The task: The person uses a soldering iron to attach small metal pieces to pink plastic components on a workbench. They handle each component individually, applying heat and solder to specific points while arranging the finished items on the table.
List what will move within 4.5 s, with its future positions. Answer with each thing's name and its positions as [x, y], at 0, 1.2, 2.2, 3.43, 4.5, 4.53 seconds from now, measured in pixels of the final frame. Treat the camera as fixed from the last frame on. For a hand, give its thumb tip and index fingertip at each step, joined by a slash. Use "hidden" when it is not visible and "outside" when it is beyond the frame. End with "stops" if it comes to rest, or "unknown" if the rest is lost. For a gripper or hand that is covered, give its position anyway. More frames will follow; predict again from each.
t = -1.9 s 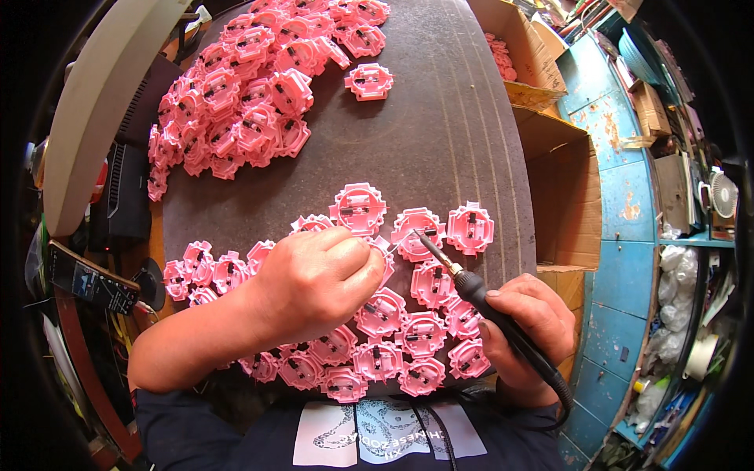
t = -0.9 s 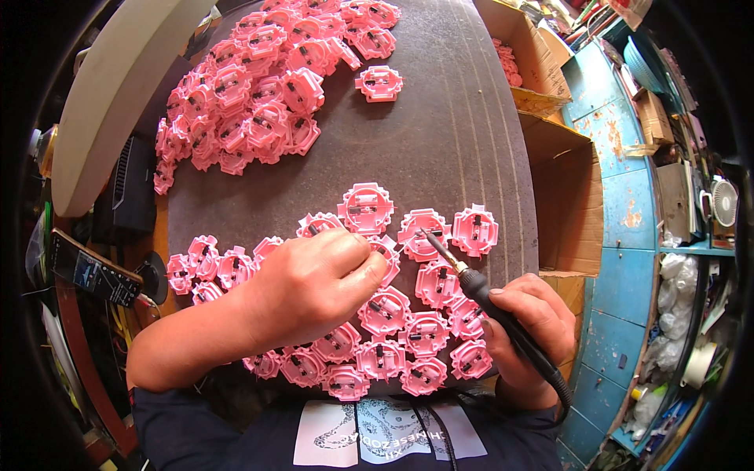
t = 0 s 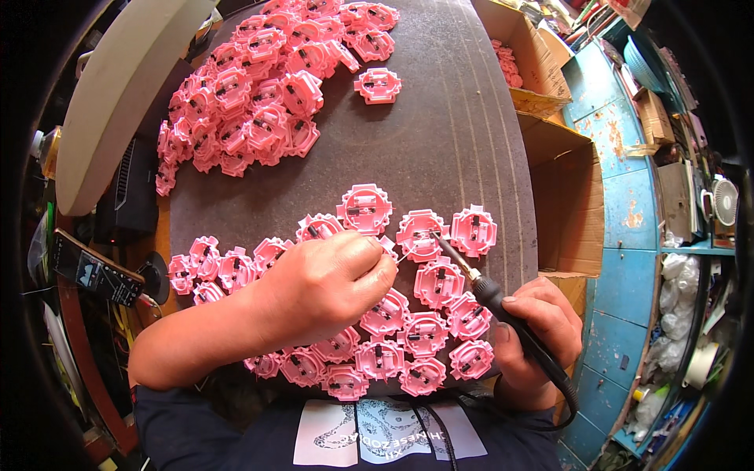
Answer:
black soldering iron: [500, 306] [494, 313] [527, 307] [488, 298] [452, 267] [452, 267]
thin solder wire: [404, 256] [402, 259] [381, 255] [406, 245] [359, 216] [359, 216]
left hand: [371, 284]/[385, 266] [366, 291]/[382, 271] [346, 288]/[362, 269] [366, 282]/[382, 258] [332, 248]/[346, 228] [333, 248]/[345, 228]
right hand: [494, 321]/[506, 297] [490, 323]/[499, 306] [517, 349]/[537, 296] [478, 321]/[496, 290] [444, 298]/[455, 259] [444, 298]/[455, 259]

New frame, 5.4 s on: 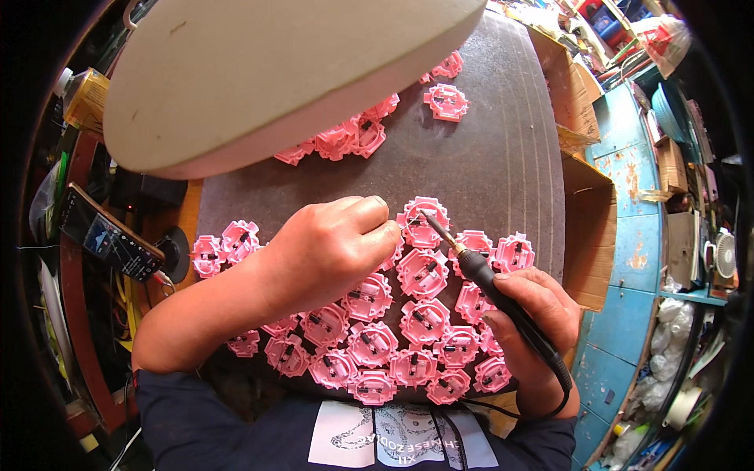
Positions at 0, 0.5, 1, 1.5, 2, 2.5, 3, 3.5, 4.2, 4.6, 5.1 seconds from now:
black soldering iron: [491, 285] [488, 285] [489, 285] [501, 299] [499, 298] [498, 298] [499, 298] [505, 307] [495, 338] [489, 341] [485, 341]
thin solder wire: [408, 223] [407, 221] [411, 220] [414, 227] [419, 231] [419, 231] [420, 230] [412, 240] [412, 277] stops
left hand: [379, 248]/[386, 235] [378, 245]/[387, 232] [380, 243]/[389, 228] [382, 260]/[398, 243] [389, 258]/[404, 241] [389, 260]/[403, 243] [391, 257]/[404, 241] [382, 264]/[392, 251] [377, 302]/[391, 286] stops
right hand: [476, 314]/[497, 277] [475, 312]/[494, 277] [476, 313]/[496, 279] [488, 313]/[507, 291] [490, 312]/[505, 292] [488, 312]/[505, 290] [489, 313]/[506, 291] [497, 323]/[514, 301] [489, 353]/[507, 335] [482, 355]/[499, 337] [482, 353]/[495, 338]

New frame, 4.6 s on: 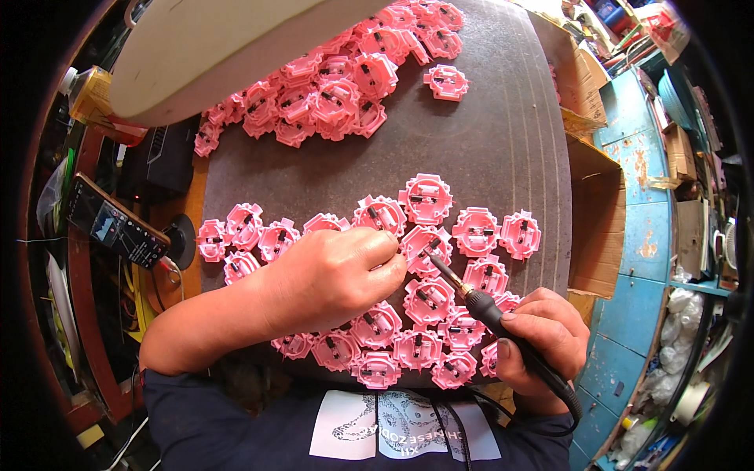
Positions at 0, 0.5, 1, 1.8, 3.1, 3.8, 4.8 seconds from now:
black soldering iron: [495, 320] [490, 320] [490, 319] [511, 322] [505, 321] [499, 330] [522, 328]
thin solder wire: [413, 258] [412, 258] [412, 256] [421, 256] [431, 250] [422, 266] [421, 266]
left hand: [379, 286]/[389, 267] [377, 287]/[389, 268] [379, 282]/[389, 266] [382, 289]/[397, 268] [394, 283]/[413, 263] [384, 294]/[399, 277] [383, 294]/[399, 282]
right hand: [488, 336]/[505, 316] [488, 334]/[500, 317] [488, 335]/[502, 315] [504, 336]/[520, 318] [501, 332]/[516, 317] [489, 345]/[508, 327] [513, 343]/[533, 327]

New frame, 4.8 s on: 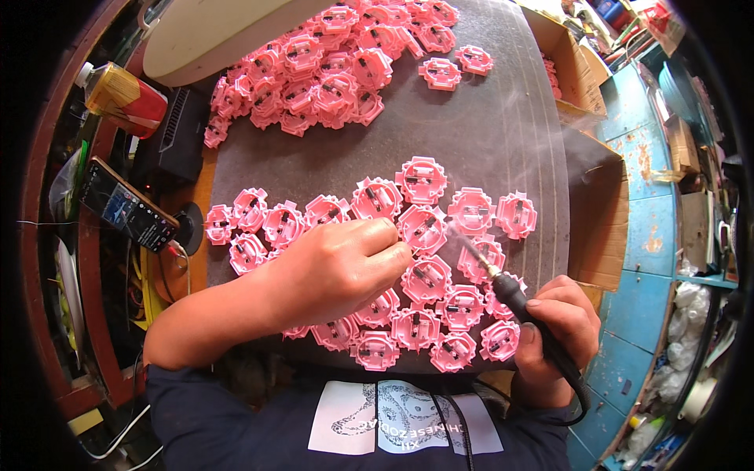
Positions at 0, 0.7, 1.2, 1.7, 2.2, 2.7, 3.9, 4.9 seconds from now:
black soldering iron: [520, 304] [543, 329] [540, 329] [542, 327] [544, 325] [539, 341] [530, 338] [533, 343]
thin solder wire: [418, 245] [483, 262] [485, 260] [483, 257] [471, 268] [478, 276] [469, 269] [458, 281]
left hand: [381, 274]/[397, 260] [447, 281]/[465, 269] [452, 280]/[463, 269] [451, 277]/[464, 267] [435, 286]/[449, 277] [442, 292]/[462, 280] [434, 283]/[451, 272] [425, 294]/[437, 286]
right hand: [511, 321]/[530, 302] [537, 343]/[553, 329] [535, 340]/[552, 327] [536, 339]/[553, 325] [538, 337]/[556, 322] [533, 350]/[550, 340] [521, 345]/[541, 333] [528, 354]/[545, 342]

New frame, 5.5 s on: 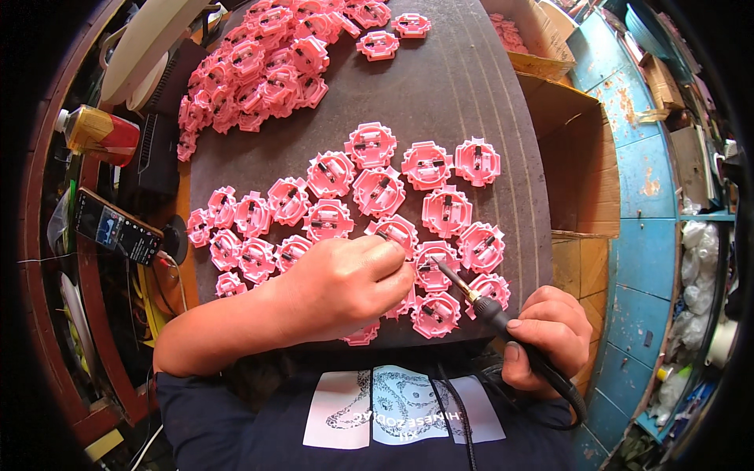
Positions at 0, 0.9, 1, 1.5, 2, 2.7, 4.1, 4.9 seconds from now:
black soldering iron: [501, 323] [498, 322] [498, 323] [498, 324] [512, 325] [510, 325] [505, 334] [546, 337]
thin solder wire: [421, 266] [423, 264] [422, 265] [420, 262] [432, 270] [436, 264] [433, 269] [465, 268]
left hand: [384, 289]/[403, 271] [386, 289]/[404, 270] [387, 288]/[406, 270] [385, 282]/[401, 269] [396, 293]/[412, 278] [401, 289]/[418, 271] [403, 294]/[416, 279] [424, 287]/[441, 275]
right hand: [500, 339]/[511, 324] [497, 337]/[509, 321] [497, 338]/[508, 322] [498, 338]/[508, 324] [509, 336]/[523, 322] [506, 336]/[521, 321] [504, 345]/[516, 333] [537, 352]/[558, 334]

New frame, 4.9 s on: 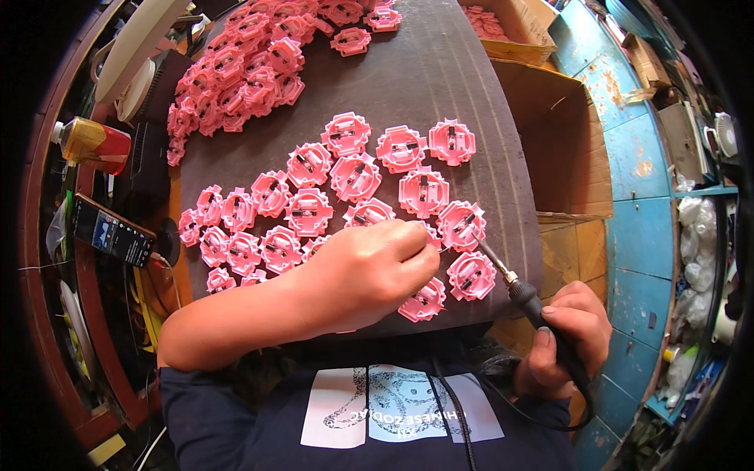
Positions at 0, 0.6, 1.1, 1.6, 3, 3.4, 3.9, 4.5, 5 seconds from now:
black soldering iron: [536, 313] [524, 301] [521, 298] [525, 297] [537, 302] [535, 301] [534, 300] [526, 309] [529, 310]
thin solder wire: [447, 248] [449, 236] [451, 235] [447, 230] [467, 230] [465, 230] [467, 230] [457, 239] [453, 238]
left hand: [408, 270]/[422, 256] [413, 264]/[430, 244] [416, 260]/[431, 241] [418, 252]/[427, 240] [434, 256]/[442, 244] [429, 252]/[446, 239] [432, 256]/[437, 246] [425, 261]/[441, 248] [416, 256]/[433, 244]
right hand: [529, 330]/[548, 309] [518, 315]/[533, 297] [515, 311]/[532, 293] [519, 312]/[536, 291] [529, 316]/[545, 298] [529, 316]/[546, 298] [529, 314]/[545, 298] [520, 323]/[538, 306] [523, 326]/[541, 308]

